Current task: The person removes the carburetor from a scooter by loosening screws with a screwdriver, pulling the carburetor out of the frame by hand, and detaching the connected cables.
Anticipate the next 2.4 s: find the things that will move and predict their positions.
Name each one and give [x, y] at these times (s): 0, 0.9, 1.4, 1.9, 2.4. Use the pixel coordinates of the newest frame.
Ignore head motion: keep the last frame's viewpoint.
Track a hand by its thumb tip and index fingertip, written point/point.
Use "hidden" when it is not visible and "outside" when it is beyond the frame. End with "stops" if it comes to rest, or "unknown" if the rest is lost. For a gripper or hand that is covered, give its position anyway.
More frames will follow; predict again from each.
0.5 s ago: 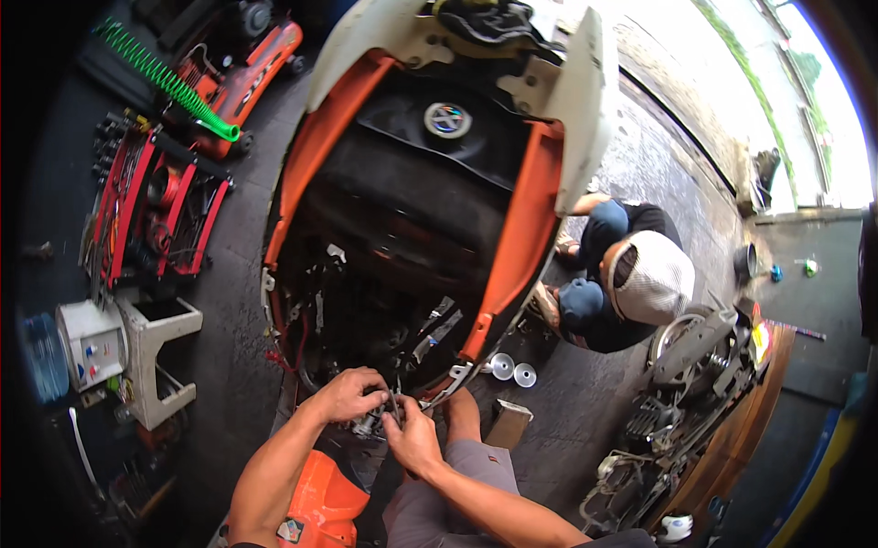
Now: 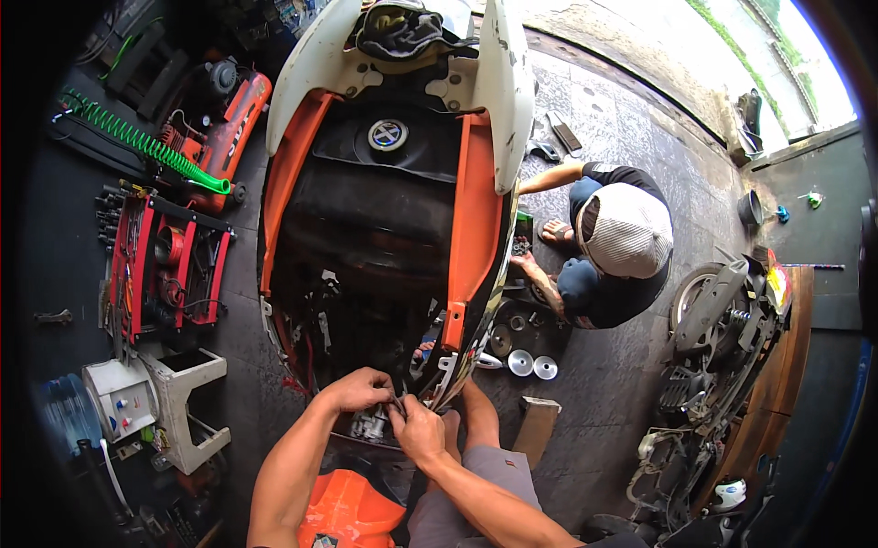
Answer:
silver metal carburetor: [370, 422] [378, 405] stops
left hand: [395, 394]/[390, 400] [333, 365]/[340, 374] [382, 470]/[388, 472] [480, 459]/[480, 445] [447, 444]/[442, 452]
right hand: [390, 405]/[402, 408] [383, 453]/[385, 446] [388, 461]/[379, 473] [477, 435]/[462, 439] [519, 393]/[511, 390]

